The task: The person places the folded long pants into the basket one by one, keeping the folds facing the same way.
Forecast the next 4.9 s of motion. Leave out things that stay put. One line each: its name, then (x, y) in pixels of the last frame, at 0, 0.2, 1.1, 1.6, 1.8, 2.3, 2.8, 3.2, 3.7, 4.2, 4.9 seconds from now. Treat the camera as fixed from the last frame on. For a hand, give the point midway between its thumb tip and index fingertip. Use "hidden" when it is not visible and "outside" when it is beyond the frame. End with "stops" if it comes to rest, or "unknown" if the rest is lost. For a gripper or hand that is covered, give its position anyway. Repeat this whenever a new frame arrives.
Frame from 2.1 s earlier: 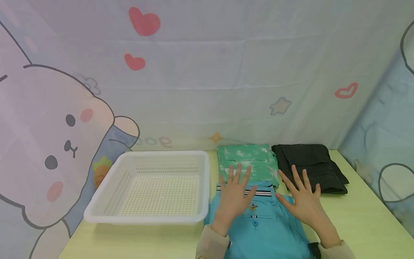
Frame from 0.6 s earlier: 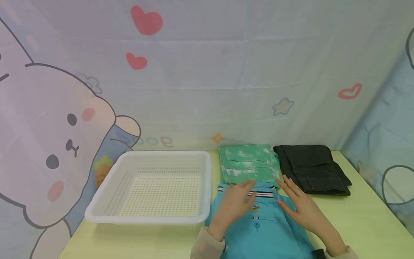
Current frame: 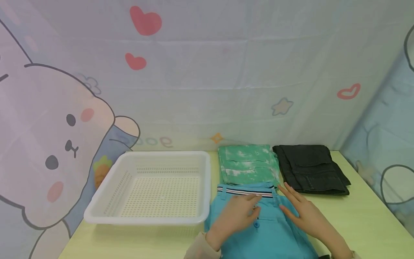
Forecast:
left hand: (258, 198) (257, 200) (253, 203) (245, 199) (241, 196) (236, 200) (231, 203) (228, 205) (226, 205) (226, 207) (231, 211)
right hand: (273, 193) (273, 194) (275, 198) (278, 198) (280, 198) (282, 201) (284, 205) (287, 209) (287, 212) (289, 213) (287, 217)

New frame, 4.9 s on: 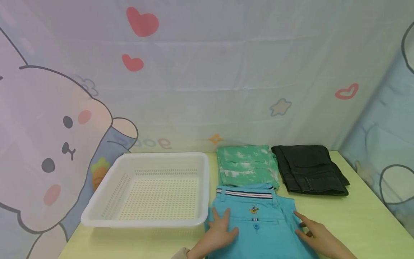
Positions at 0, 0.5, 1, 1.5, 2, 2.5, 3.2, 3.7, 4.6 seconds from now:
left hand: (230, 213) (227, 210) (221, 212) (219, 213) (218, 210) (217, 210) (214, 209) stops

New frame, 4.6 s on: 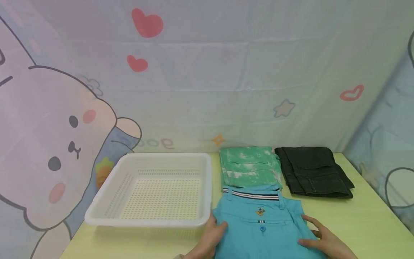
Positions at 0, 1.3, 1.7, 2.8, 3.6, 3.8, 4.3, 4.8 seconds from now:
folded light blue pants: (265, 231) (274, 233) (275, 232) (277, 224) (276, 218) (275, 217) (273, 213) (266, 206)
left hand: (215, 210) (227, 211) (226, 213) (225, 205) (233, 203) (233, 201) (231, 197) (222, 192)
right hand: (291, 220) (303, 221) (304, 220) (307, 214) (307, 210) (305, 209) (304, 202) (298, 196)

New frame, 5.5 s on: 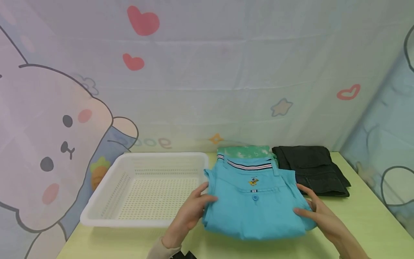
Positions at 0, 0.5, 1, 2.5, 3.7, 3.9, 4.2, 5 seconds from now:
folded light blue pants: (256, 199) (249, 194) (240, 190) (208, 187) (188, 189) (185, 188) (180, 187) (172, 187)
left hand: (213, 185) (207, 180) (201, 181) (170, 179) (152, 180) (149, 180) (146, 180) (138, 180)
right hand: (288, 191) (282, 186) (274, 183) (245, 181) (226, 183) (223, 183) (220, 182) (211, 182)

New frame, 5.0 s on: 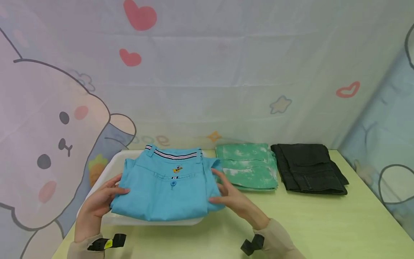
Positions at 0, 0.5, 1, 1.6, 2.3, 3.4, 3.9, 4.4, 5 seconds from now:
folded light blue pants: (169, 185) (166, 185) (164, 184) (162, 184) (158, 183) (152, 186) (152, 187) (151, 188) (152, 191)
left hand: (135, 178) (133, 177) (132, 176) (129, 176) (127, 175) (122, 181) (122, 183) stops
right hand: (209, 180) (206, 180) (203, 179) (200, 176) (196, 175) (188, 177) (187, 178) (186, 179) (185, 183)

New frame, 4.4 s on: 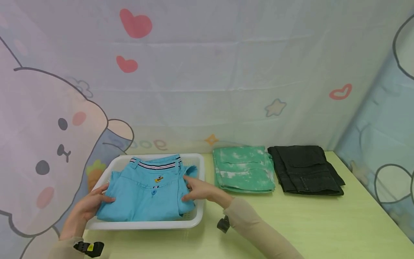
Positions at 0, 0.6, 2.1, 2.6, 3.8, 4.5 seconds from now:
folded light blue pants: (149, 191) (149, 195) (152, 198) stops
left hand: (119, 188) (119, 189) (120, 191) (122, 189) (134, 202) (133, 198)
right hand: (183, 182) (182, 186) (185, 198) (183, 194) (176, 210) (176, 206)

